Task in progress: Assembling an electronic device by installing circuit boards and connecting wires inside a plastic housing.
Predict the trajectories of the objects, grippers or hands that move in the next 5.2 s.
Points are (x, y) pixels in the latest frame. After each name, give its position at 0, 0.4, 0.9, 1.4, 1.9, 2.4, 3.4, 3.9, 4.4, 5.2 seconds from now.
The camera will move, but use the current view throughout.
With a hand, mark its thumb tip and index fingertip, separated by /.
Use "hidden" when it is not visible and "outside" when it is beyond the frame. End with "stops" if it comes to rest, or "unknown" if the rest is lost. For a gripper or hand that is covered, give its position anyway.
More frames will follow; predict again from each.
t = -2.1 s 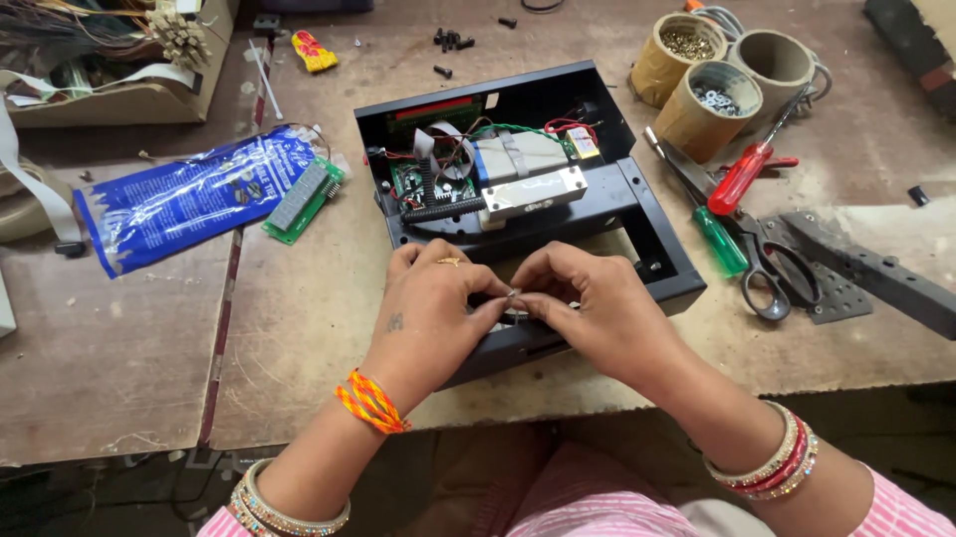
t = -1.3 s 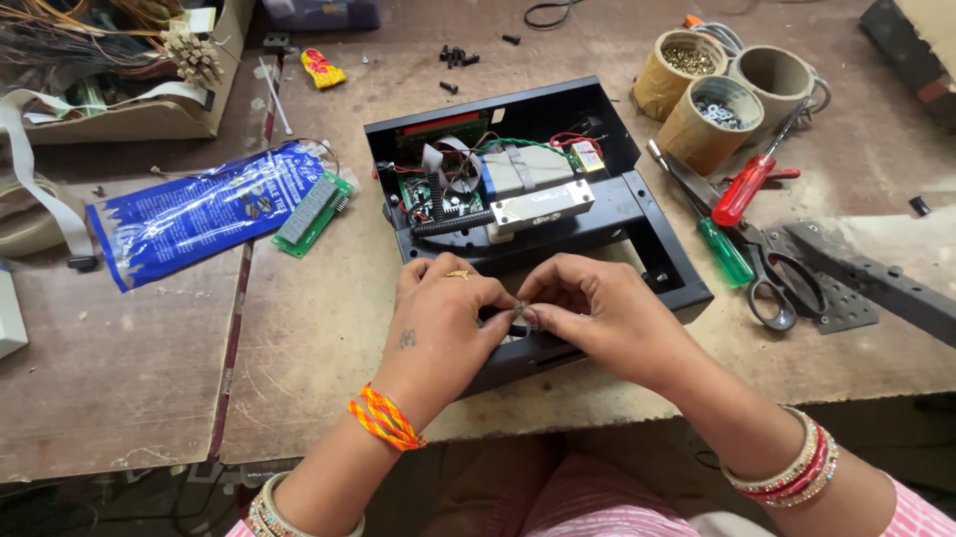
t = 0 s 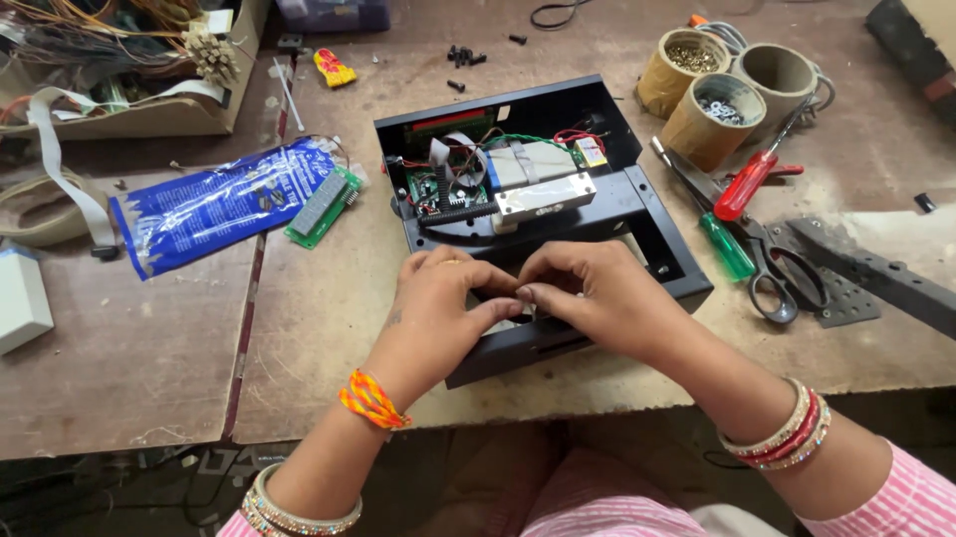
black device housing: (538, 227) (538, 227) (538, 227) (538, 227) (538, 227) (538, 227) (546, 218) (552, 213) (548, 230) (653, 242)
white cable tie: (526, 300) (522, 292) (518, 282) (519, 287) (511, 304) (520, 282) (530, 291) (528, 298) (514, 283) (580, 340)
left hand: (514, 305)/(511, 290) (517, 294)/(506, 282) (501, 304)/(504, 301) (507, 302)/(505, 301) (496, 305)/(504, 306) (520, 291)/(516, 289) (548, 361)/(526, 313) (566, 362)/(504, 329) (518, 383)/(522, 328) (646, 357)/(591, 266)
right hand: (529, 292)/(527, 282) (523, 281)/(527, 275) (525, 276)/(530, 264) (525, 296)/(525, 288) (520, 300)/(523, 287) (524, 277)/(532, 272) (526, 268)/(534, 260) (528, 263)/(532, 256) (622, 367)/(611, 354) (628, 336)/(610, 328)

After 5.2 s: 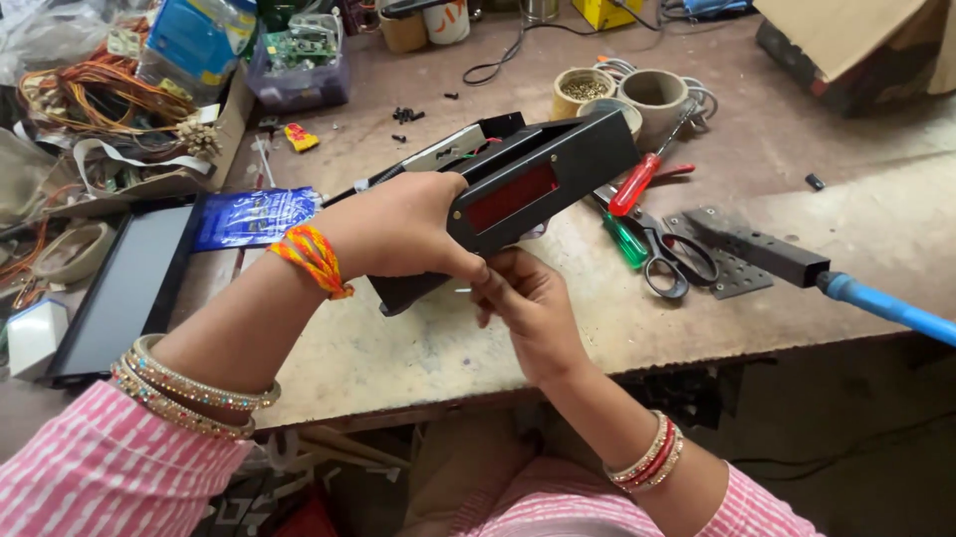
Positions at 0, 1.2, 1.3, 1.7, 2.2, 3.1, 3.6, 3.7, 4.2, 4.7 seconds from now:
black device housing: (485, 194) (470, 194) (470, 194) (470, 191) (475, 184) (448, 209) (433, 201) (433, 201) (433, 201) (445, 189)
black scissors: (659, 243) (659, 243) (659, 243) (659, 243) (659, 243) (659, 243) (659, 243) (637, 227) (634, 234) (704, 306)
white cable tie: (466, 289) (477, 291) (478, 291) (478, 298) (479, 292) (463, 335) (434, 323) stops
left hand: (479, 276)/(449, 221) (468, 303)/(459, 237) (466, 303)/(459, 237) (461, 305)/(467, 231) (466, 294)/(478, 206) (420, 320)/(434, 259) (472, 324)/(436, 317) (459, 323)/(433, 324) (456, 321)/(422, 313) (431, 274)/(426, 250)
right hand: (487, 273)/(480, 272) (486, 297)/(480, 303) (483, 297)/(477, 304) (488, 298)/(482, 301) (482, 292)/(480, 296) (483, 350)/(496, 349) (619, 229)/(631, 221) (627, 251)/(638, 244) (648, 259)/(654, 241) (742, 367)/(726, 335)

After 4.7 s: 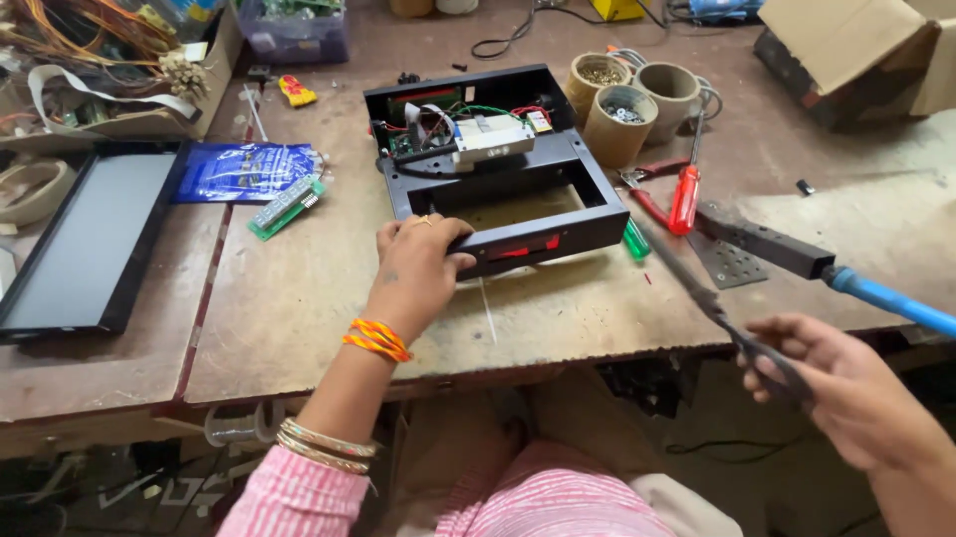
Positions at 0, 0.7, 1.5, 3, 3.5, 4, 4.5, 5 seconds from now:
black device housing: (493, 172) (494, 162) (492, 155) (504, 194) (504, 194) (488, 186) (488, 182) (488, 192)
black scissors: (714, 309) (654, 393) (548, 250) (653, 263) (650, 216) stops
green display circuit board: (287, 207) (287, 207) (287, 207) (287, 207) (287, 207) (301, 228) (225, 142) (221, 258)
white cable tie: (487, 310) (487, 310) (487, 310) (411, 341) hidden hidden hidden hidden
left hand: (466, 257)/(464, 233) (436, 206)/(436, 184) (435, 200)/(436, 181) (427, 354)/(387, 322) (305, 364)/(295, 364) (302, 254)/(276, 228) (235, 177)/(191, 160) (414, 231)/(396, 202)
right hand: (763, 362)/(743, 333) (688, 429)/(697, 437) (568, 306)/(588, 277) (679, 309)/(679, 301) (672, 245)/(673, 214) (591, 277)/(587, 252) (492, 257)/(483, 209) (553, 278)/(545, 246)

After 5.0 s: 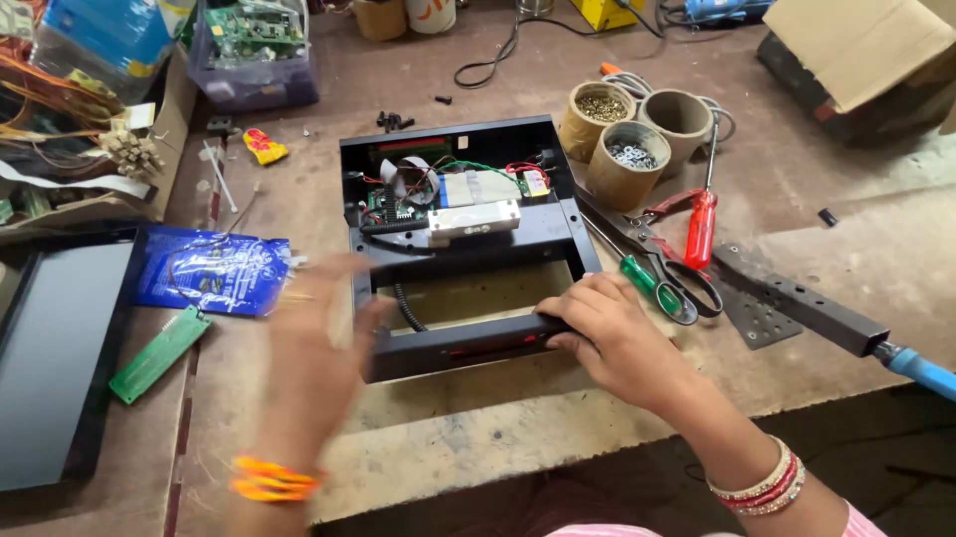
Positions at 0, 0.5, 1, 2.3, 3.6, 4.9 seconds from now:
left hand: (391, 303)/(367, 269) (459, 343)/(454, 314) (528, 335)/(516, 314) (333, 203)/(354, 193) (316, 184)/(345, 170) (359, 193)/(324, 176)
right hand: (555, 343)/(544, 307) (627, 330)/(634, 281) (601, 333)/(607, 273) (602, 340)/(608, 277) (599, 332)/(605, 269) (594, 332)/(604, 264)

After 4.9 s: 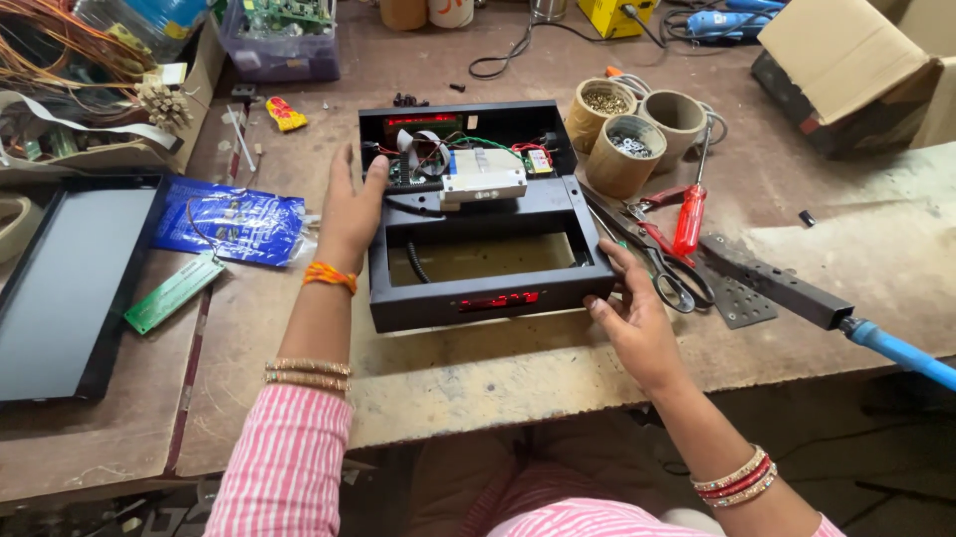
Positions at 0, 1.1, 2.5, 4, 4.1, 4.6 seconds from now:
black device housing: (485, 213) (513, 207) (518, 167) (502, 239) (503, 238) (517, 202)
left hand: (379, 160)/(346, 142) (517, 215)/(509, 214) (510, 137)/(498, 156) (508, 309)/(513, 298) (515, 295)/(511, 288) (582, 250)/(531, 250)
right hand: (590, 303)/(603, 240) (662, 249)/(671, 194) (547, 224)/(552, 204) (547, 347)/(537, 324) (550, 344)/(540, 316) (565, 289)/(559, 274)

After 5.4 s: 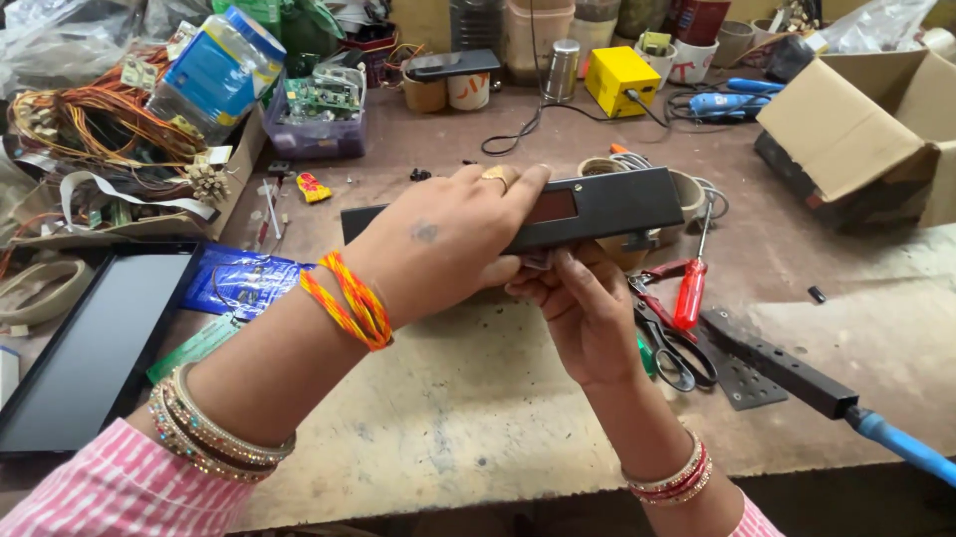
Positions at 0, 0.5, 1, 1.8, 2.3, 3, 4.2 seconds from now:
black device housing: (515, 218) (509, 192) (505, 191) (510, 191) (510, 192) (508, 180) (503, 151)
left hand: (512, 263)/(536, 167) (494, 212)/(510, 147) (500, 223)/(500, 162) (503, 238)/(502, 160) (510, 238)/(498, 182) (509, 233)/(503, 176) (501, 191)/(491, 150)
right hand: (566, 259)/(547, 239) (561, 233)/(548, 218) (557, 233)/(552, 224) (549, 240)/(548, 234) (550, 246)/(552, 237) (562, 215)/(550, 208) (555, 225)/(548, 218)

